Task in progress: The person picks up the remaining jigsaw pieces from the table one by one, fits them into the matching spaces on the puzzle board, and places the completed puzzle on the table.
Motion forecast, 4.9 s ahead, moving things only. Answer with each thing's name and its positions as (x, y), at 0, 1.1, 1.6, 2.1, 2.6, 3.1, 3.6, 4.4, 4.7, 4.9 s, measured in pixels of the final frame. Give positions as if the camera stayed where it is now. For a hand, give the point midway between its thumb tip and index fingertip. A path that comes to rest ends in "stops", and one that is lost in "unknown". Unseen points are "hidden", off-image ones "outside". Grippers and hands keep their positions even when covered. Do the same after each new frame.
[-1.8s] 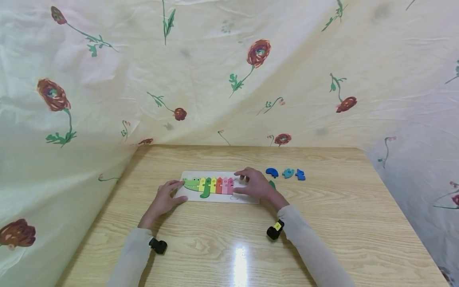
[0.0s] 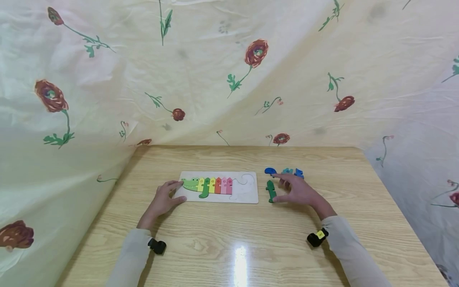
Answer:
dark green crocodile leg puzzle piece: (271, 191) (272, 191) (272, 190) (273, 190) (272, 184) (265, 182) (257, 181) (245, 182) (241, 182) (240, 183)
right hand: (280, 188) (277, 191) (278, 191) (279, 190) (278, 184) (271, 182) (263, 181) (251, 182) (247, 183) (245, 183)

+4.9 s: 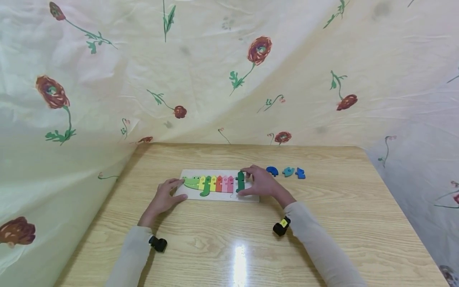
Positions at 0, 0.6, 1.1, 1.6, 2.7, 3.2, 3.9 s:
right hand: (246, 182) (243, 184) (243, 186) (242, 187) (242, 188) (245, 182) (268, 171)

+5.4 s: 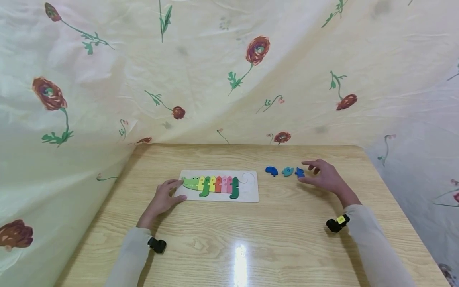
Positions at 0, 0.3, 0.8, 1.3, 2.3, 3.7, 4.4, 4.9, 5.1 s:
blue squarish puzzle piece: (300, 172) (300, 172) (300, 172) (300, 173) (304, 172) (288, 171) (275, 175) (265, 177) (261, 178)
right hand: (308, 171) (308, 173) (307, 174) (306, 175) (310, 174) (295, 174) (282, 177) (272, 179) (267, 180)

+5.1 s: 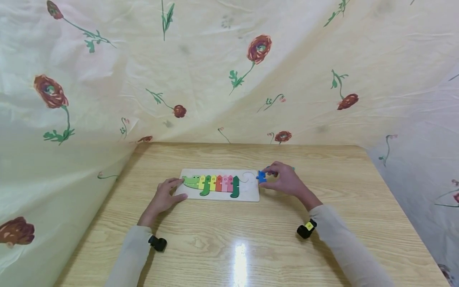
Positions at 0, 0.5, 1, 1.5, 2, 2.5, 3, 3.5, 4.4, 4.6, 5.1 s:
blue squarish puzzle piece: (262, 177) (252, 179) (247, 182) (244, 183) (243, 184) stops
right hand: (268, 180) (258, 182) (253, 185) (250, 186) (249, 186) (249, 186) (249, 187) (250, 187) (279, 170) (286, 169) (295, 169)

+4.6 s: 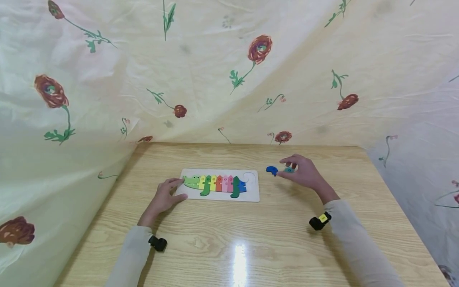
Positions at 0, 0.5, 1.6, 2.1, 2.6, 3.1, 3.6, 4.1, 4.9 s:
light blue puzzle piece: (289, 170) (289, 170) (289, 170) (289, 171) (290, 170) (289, 169) (282, 169) (271, 172) (258, 178)
right hand: (286, 169) (295, 169) (295, 172) (295, 172) (296, 172) (295, 171) (287, 171) (276, 174) (263, 180)

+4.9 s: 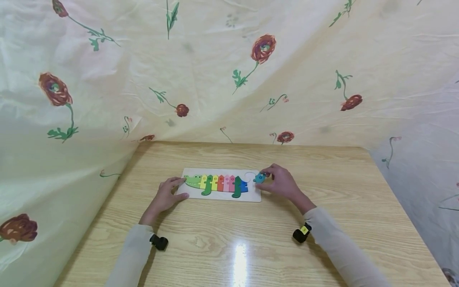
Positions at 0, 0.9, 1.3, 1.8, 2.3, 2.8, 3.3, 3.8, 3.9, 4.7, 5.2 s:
light blue puzzle piece: (260, 178) (253, 182) stops
right hand: (265, 181) (258, 184) (258, 185) (257, 186) (258, 185) (265, 179) (278, 171) (283, 169) stops

